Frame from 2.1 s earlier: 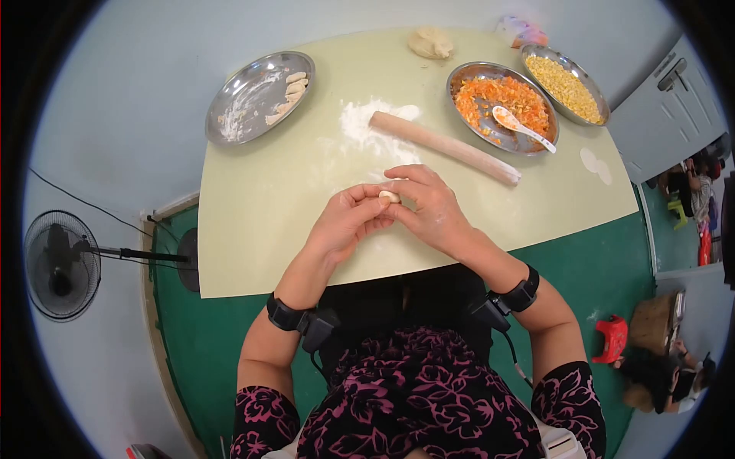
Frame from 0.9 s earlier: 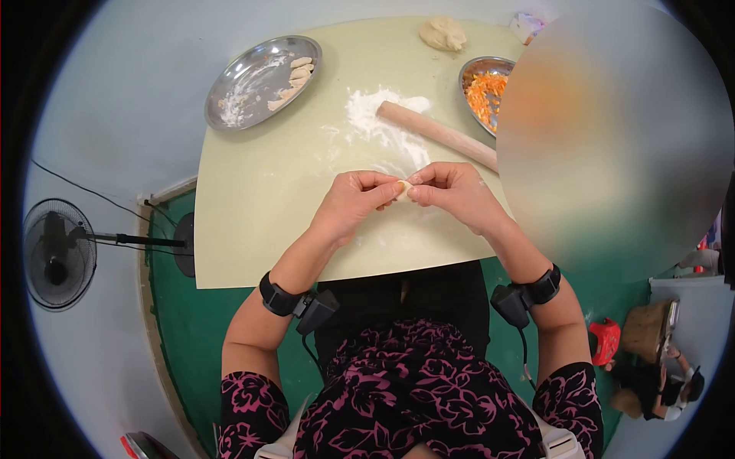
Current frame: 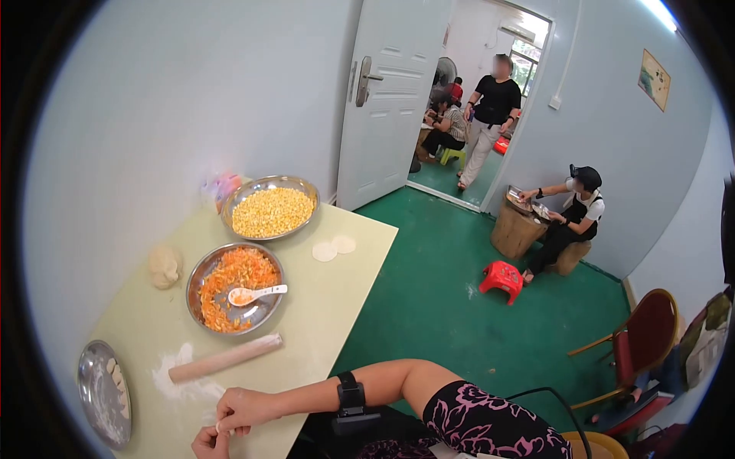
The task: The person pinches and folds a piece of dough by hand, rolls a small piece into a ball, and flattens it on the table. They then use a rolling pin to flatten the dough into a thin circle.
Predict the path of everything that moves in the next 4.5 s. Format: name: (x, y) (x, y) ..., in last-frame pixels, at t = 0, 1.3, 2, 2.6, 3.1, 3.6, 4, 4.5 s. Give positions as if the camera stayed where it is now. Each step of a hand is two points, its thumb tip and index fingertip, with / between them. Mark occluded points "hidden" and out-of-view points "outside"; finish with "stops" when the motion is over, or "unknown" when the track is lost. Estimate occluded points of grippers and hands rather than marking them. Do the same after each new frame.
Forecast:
small piece of dough: (220, 428) (236, 382) hidden hidden (236, 387) stops
right hand: (220, 427)/(227, 429) (234, 382)/(237, 383) (236, 386)/(234, 381) stops

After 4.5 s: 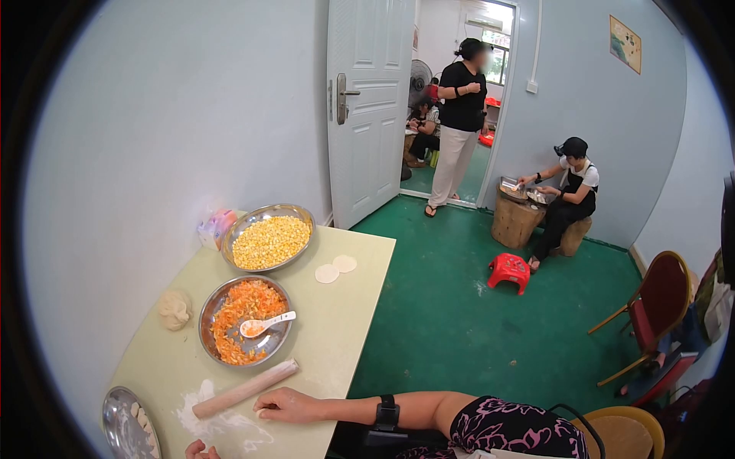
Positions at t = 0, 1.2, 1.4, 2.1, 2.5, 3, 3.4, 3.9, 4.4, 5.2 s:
small piece of dough: (258, 412) (261, 416) (260, 416) (262, 417) (261, 414) (255, 403) (253, 442) (259, 440) hidden hidden
left hand: (210, 449)/(209, 451) (211, 448)/(209, 449) (212, 447)/(210, 448) (212, 448)/(208, 445) (214, 448)/(209, 444) (210, 445)/(207, 442) (213, 445)/(210, 442) (218, 445)/(214, 443) (221, 445)/(217, 443) (266, 458)/(260, 446)
right hand: (261, 416)/(259, 411) (263, 420)/(262, 414) (263, 420)/(262, 414) (263, 421)/(263, 416) (261, 417)/(261, 414) (253, 407)/(251, 403) (267, 451)/(256, 446) outside/(250, 435) outside/(249, 449) (256, 391)/(234, 382)

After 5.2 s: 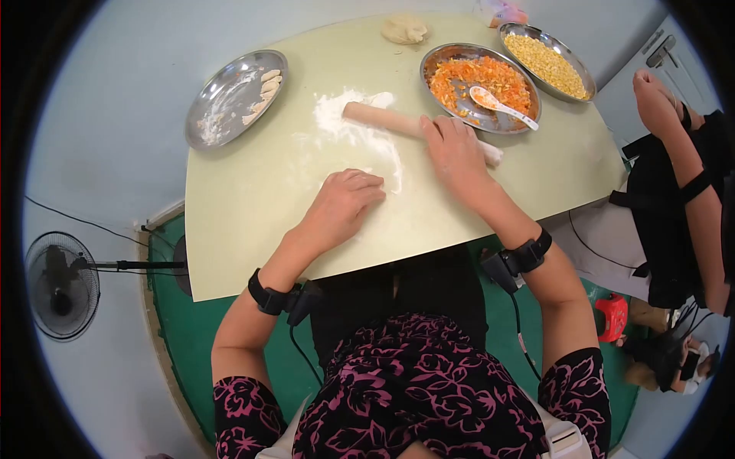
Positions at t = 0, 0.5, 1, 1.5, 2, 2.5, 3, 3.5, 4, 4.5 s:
small piece of dough: hidden (363, 193) (358, 193) (352, 198) (356, 187) (360, 175) (369, 162) (363, 169) (357, 176) (357, 176)
wooden rolling pin: (424, 130) (400, 188) (397, 193) (395, 183) (390, 195) (395, 160) (412, 135) (389, 183) (389, 168) (386, 168)
left hand: (368, 204)/(380, 190) (372, 218)/(371, 190) (371, 216)/(368, 195) (358, 211)/(356, 201) (309, 207)/(306, 196) (368, 209)/(363, 187) (380, 195)/(380, 164) (328, 204)/(329, 195) (318, 199)/(319, 192) (335, 207)/(333, 192)
right hand: (435, 146)/(426, 119) (419, 207)/(400, 177) (397, 215)/(398, 177) (407, 195)/(389, 167) (383, 216)/(381, 165) (398, 175)/(397, 153) (415, 153)/(421, 132) (388, 192)/(380, 158) (376, 168)/(382, 125) (376, 174)/(378, 132)

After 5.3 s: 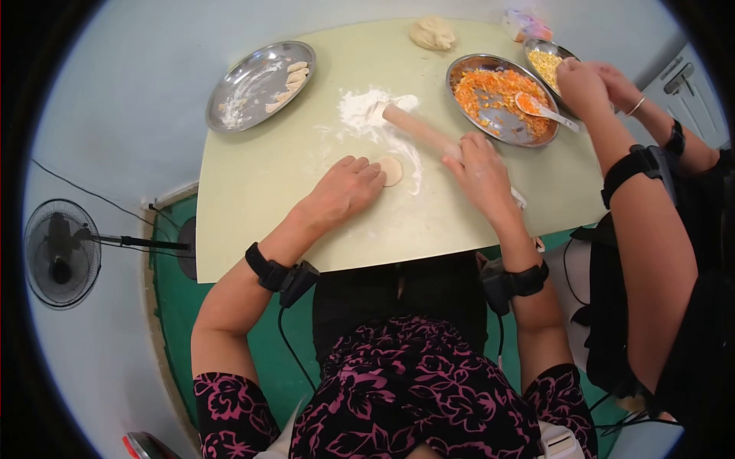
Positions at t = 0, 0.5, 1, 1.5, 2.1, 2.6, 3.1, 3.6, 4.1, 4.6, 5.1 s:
small piece of dough: (387, 171) (391, 163) (375, 159) (360, 154) (350, 150) (341, 146) (328, 172) (349, 175) (375, 179) stops
wooden rolling pin: (456, 155) (455, 158) (456, 158) (456, 157) (455, 158) (455, 158) (454, 158) (455, 160) (417, 201) (418, 172) (419, 174)
left hand: (370, 187)/(377, 178) (376, 149)/(383, 154) (383, 158)/(375, 148) (356, 152)/(348, 132) (382, 200)/(364, 143) (363, 184)/(342, 136) (358, 216)/(325, 164) unknown
right hand: (446, 161)/(462, 149) (444, 163)/(460, 153) (445, 166)/(460, 154) (444, 166)/(459, 157) (444, 166)/(459, 157) (444, 168)/(458, 157) (443, 169)/(458, 157) (443, 169)/(458, 158) (411, 215)/(417, 186) (410, 177)/(426, 130) (410, 189)/(418, 162)

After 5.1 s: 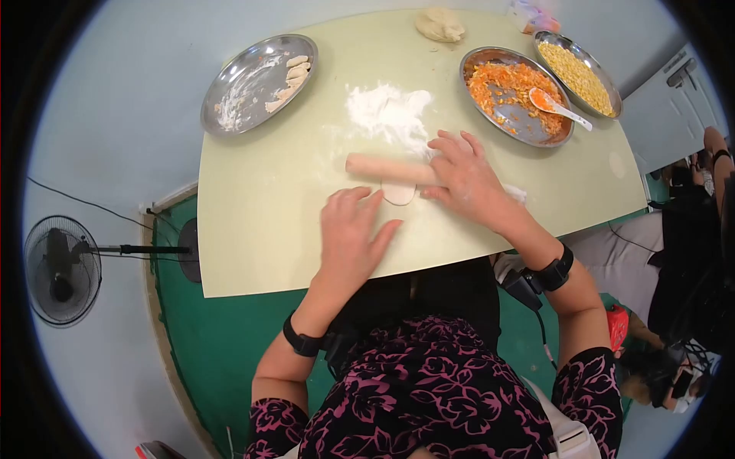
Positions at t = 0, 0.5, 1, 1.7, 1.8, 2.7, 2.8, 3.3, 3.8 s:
small piece of dough: (399, 187) (399, 187) (399, 187) (397, 199) (399, 195) (376, 201) stops
wooden rolling pin: (438, 177) (456, 172) (437, 206) (445, 174) (455, 163) (429, 213) (428, 189) (428, 194) (430, 183)
left hand: (389, 222)/(379, 195) (370, 214)/(375, 198) (319, 197)/(318, 190) (403, 223)/(395, 196) (413, 219)/(407, 188) (307, 209)/(311, 200) (310, 207)/(313, 198) (308, 212)/(312, 203) (355, 231)/(350, 209)
right hand: (428, 193)/(435, 164) (452, 192)/(463, 165) (422, 224)/(416, 170) (434, 189)/(445, 164) (445, 179)/(457, 154) (414, 246)/(414, 191) (407, 198)/(414, 144) (403, 218)/(409, 156) (427, 198)/(424, 169)

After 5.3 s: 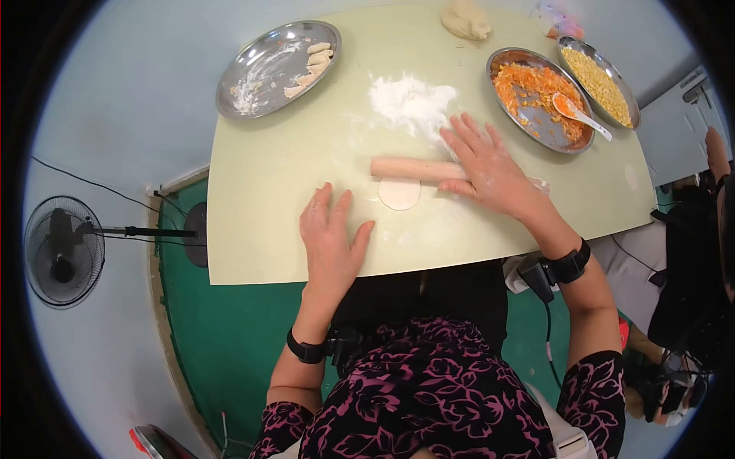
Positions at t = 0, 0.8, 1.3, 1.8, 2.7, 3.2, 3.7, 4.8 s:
small piece of dough: (400, 190) (398, 189) (377, 205) stops
wooden rolling pin: (462, 173) (484, 161) (456, 207) (442, 194) (420, 185) (422, 173) (420, 187) (438, 183)
left hand: (363, 223)/(345, 193) (412, 217)/(407, 174) (336, 226)/(330, 195) (322, 215)/(318, 201) (311, 231)/(311, 218) (311, 220)/(312, 211) (303, 216)/(302, 209) (374, 238)/(365, 217)
right hand: (443, 183)/(449, 136) (472, 175)/(482, 153) (443, 218)/(450, 187) (419, 214)/(428, 157) (401, 196)/(401, 150) (394, 170)/(405, 121) (388, 198)/(391, 147) (412, 187)/(425, 141)

